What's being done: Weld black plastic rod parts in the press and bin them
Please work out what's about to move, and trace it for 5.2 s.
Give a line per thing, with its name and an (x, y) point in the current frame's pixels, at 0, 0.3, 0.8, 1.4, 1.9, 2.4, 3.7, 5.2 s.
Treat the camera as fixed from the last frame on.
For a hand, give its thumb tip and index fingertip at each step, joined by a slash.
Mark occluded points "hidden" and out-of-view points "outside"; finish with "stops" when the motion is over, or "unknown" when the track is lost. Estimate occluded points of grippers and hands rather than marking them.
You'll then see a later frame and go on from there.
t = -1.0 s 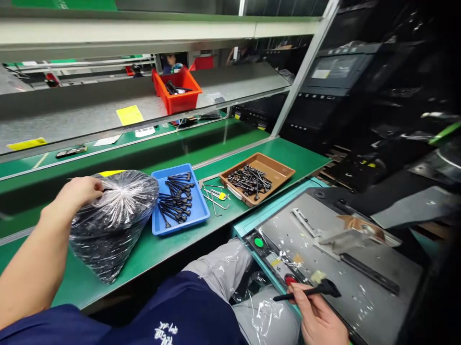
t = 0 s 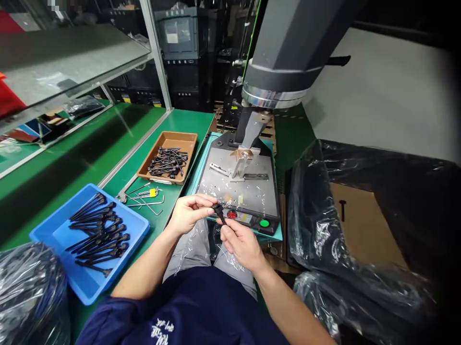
black plastic rod with wide head: (222, 218) (219, 215) (221, 212) (224, 212) (227, 210) (242, 194) (242, 160) (241, 160)
small black plastic cap: (217, 205) (213, 202) (214, 200) (219, 200) (224, 198) hidden hidden hidden
left hand: (213, 212)/(210, 207) (209, 206)/(208, 203) (211, 203)/(210, 200) (217, 209)/(217, 198) (221, 206)/(225, 198) (246, 185)/(244, 183) (245, 153)/(246, 152) (244, 151)/(244, 152)
right hand: (222, 226)/(214, 223) (218, 222)/(210, 223) (216, 219)/(212, 217) (221, 218)/(218, 224) (224, 214)/(222, 223) (245, 197)/(236, 199) (260, 213)/(254, 212) (252, 220)/(247, 220)

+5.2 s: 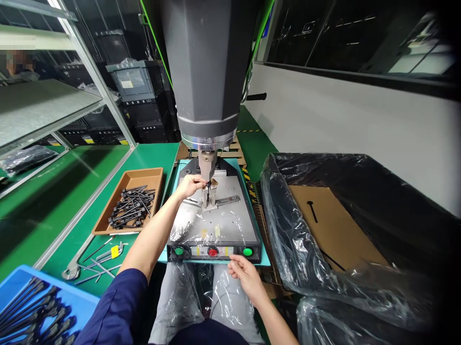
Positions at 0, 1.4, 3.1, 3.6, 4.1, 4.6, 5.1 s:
clear plastic film sheet: (203, 273) (208, 240) (207, 201) stops
left hand: (206, 184)/(207, 185) (174, 216)/(172, 218) (157, 196)/(154, 190) (177, 251)/(168, 241) stops
right hand: (231, 259)/(228, 257) (236, 214)/(239, 217) (256, 207)/(258, 206) (249, 251)/(258, 236) (250, 252)/(259, 236) (250, 254)/(259, 236) (250, 250)/(259, 236)

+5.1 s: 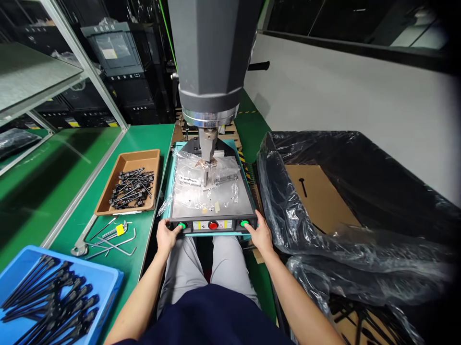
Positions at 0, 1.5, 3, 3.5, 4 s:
clear plastic film sheet: (206, 181) (206, 181) (209, 238) (209, 240) (213, 244)
left hand: (180, 224)/(171, 220) (174, 206)/(169, 197) (196, 226)/(193, 213) (189, 225)/(188, 216) (185, 228)/(184, 222)
right hand: (247, 222)/(255, 210) (243, 202)/(248, 194) unknown

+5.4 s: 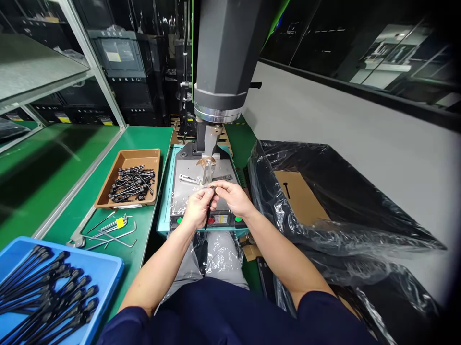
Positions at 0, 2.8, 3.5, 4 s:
black plastic rod with wide head: (211, 197) (236, 226) (215, 228) (205, 229)
left hand: (214, 189)/(216, 194) (244, 209)/(240, 200) (216, 216)/(217, 209) (204, 221)/(205, 212)
right hand: (215, 189)/(209, 187) (229, 241)/(228, 250) (213, 250)/(215, 253) (205, 255)/(210, 254)

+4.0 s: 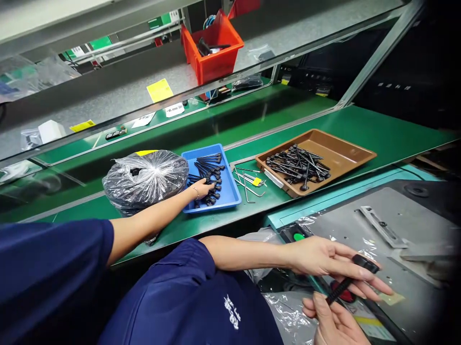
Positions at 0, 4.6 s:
left hand: (373, 280)/(385, 277) (365, 313)/(382, 313)
right hand: (312, 290)/(311, 297) (316, 283)/(301, 286)

